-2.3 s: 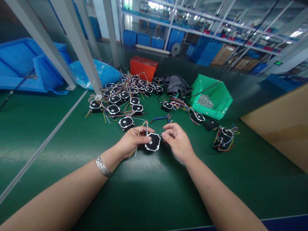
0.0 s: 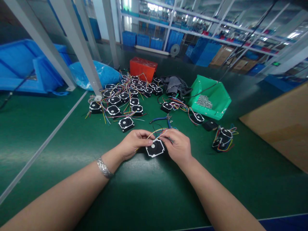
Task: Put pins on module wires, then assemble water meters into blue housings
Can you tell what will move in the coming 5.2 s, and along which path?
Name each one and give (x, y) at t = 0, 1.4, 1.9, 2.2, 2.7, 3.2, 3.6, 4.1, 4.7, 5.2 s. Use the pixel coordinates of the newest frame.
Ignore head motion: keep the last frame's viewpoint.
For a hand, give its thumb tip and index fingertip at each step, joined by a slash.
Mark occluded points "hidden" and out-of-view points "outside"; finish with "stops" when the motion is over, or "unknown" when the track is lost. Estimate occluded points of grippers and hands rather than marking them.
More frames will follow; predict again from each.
black square module with coloured wires: (155, 148) (139, 122) stops
black square module with coloured wires: (198, 117) (198, 119) (172, 124) (156, 133) (150, 140) (154, 141) (154, 144) (152, 141) (147, 137) (148, 136)
left hand: (155, 144)/(155, 139) (156, 143)/(156, 129) (158, 141)/(160, 130) (154, 137)/(155, 129) (154, 133)/(151, 132) (155, 133)/(158, 136) (156, 133)/(158, 138) (153, 132)/(156, 135) (150, 130)/(152, 132) (145, 125)/(153, 130)
right hand: (160, 135)/(158, 138) (194, 121)/(200, 118) (173, 130)/(179, 122) (160, 133)/(158, 131) (175, 129)/(174, 129) (166, 132)/(164, 134) (155, 134)/(152, 136) (173, 126)/(170, 124) (169, 139)/(170, 139) (171, 131)/(170, 133)

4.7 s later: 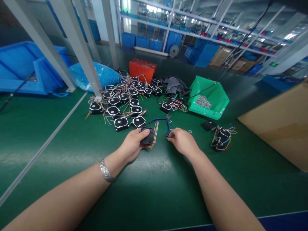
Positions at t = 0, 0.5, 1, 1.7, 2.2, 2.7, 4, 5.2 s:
black square module with coloured wires: (147, 137) (148, 136) (151, 138) (147, 133) (136, 122) (138, 123) (152, 138) (152, 136)
left hand: (150, 130)/(152, 132) (145, 125)/(153, 130) (157, 143)/(157, 132) (151, 136)/(148, 126) (135, 122)/(128, 116) (142, 125)/(134, 119) (155, 149)/(154, 132) (153, 139)/(154, 129)
right hand: (169, 139)/(169, 139) (171, 131)/(169, 133) (166, 132)/(164, 132) (159, 137)/(155, 131) (147, 143)/(144, 130) (145, 143)/(142, 131) (162, 131)/(160, 133) (173, 125)/(170, 123)

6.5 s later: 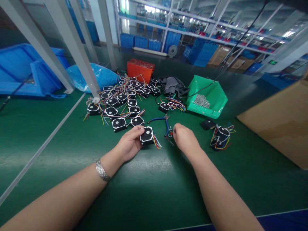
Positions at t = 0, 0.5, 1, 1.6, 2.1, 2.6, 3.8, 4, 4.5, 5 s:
black square module with coloured wires: (146, 135) (148, 142) (149, 142) (148, 151) (150, 153) (147, 145) (150, 111) stops
black square module with coloured wires: (164, 107) (164, 107) (164, 107) (164, 107) (164, 107) (164, 107) (164, 107) (164, 107) (168, 111) (146, 117)
black square module with coloured wires: (119, 124) (119, 124) (119, 124) (119, 124) (119, 124) (119, 124) (131, 107) stops
left hand: (146, 130)/(145, 129) (150, 134)/(151, 131) (151, 134)/(152, 133) (154, 141)/(151, 137) (155, 143)/(152, 140) (152, 137)/(148, 138) (156, 113)/(152, 103) (161, 106)/(153, 101) (175, 112)/(167, 106) (136, 103)/(155, 108)
right hand: (177, 132)/(174, 132) (159, 134)/(156, 131) (158, 135)/(159, 137) (159, 134)/(162, 134) (155, 137)/(153, 140) (166, 129)/(162, 124) (173, 126)/(172, 120) (180, 125)/(174, 120) (197, 124)/(193, 117) (190, 124)/(185, 120)

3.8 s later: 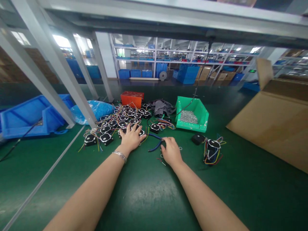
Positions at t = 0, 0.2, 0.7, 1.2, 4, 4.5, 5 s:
black square module with coloured wires: (155, 128) (155, 128) (158, 131) (133, 141) hidden hidden (139, 162)
left hand: (146, 135)/(142, 126) (149, 129)/(143, 124) (163, 131)/(156, 127) (121, 131)/(139, 133) unknown
right hand: (163, 145)/(162, 139) (169, 144)/(164, 140) (185, 140)/(180, 134) (179, 141)/(174, 137) (178, 110)/(178, 110) (179, 113)/(179, 112) (182, 112)/(183, 112)

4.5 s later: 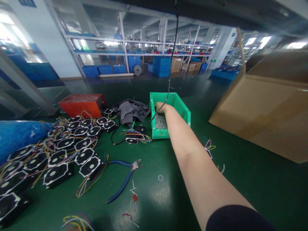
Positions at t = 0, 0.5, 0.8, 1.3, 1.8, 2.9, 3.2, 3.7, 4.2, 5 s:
small silver metal pins: hidden hidden (167, 115) (130, 189) (118, 208) hidden hidden hidden hidden hidden
right hand: (155, 113)/(155, 112) (157, 112)/(159, 112) (166, 121)/(165, 119) (129, 187)/(131, 181) (120, 215)/(116, 214) (142, 184)/(139, 179) (138, 196)/(138, 196) (134, 188)/(133, 186) (130, 202)/(128, 202) outside/(112, 226)

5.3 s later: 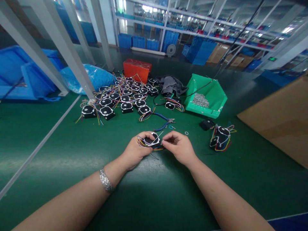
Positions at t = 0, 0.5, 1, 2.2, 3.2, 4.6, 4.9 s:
black square module with coloured wires: (152, 140) (152, 139) (150, 142) (154, 144) (159, 151) (155, 152) (157, 156)
left hand: (153, 150)/(154, 139) (154, 149)/(153, 138) (153, 146)/(150, 135) (157, 148)/(155, 134) (159, 151)/(154, 139) (159, 147)/(157, 136) (161, 152)/(155, 143)
right hand: (162, 142)/(163, 141) (161, 143)/(158, 144) (167, 135)/(168, 135) (164, 139)/(160, 138) (168, 137)/(169, 136) (172, 129)/(172, 129) (162, 137)/(161, 137)

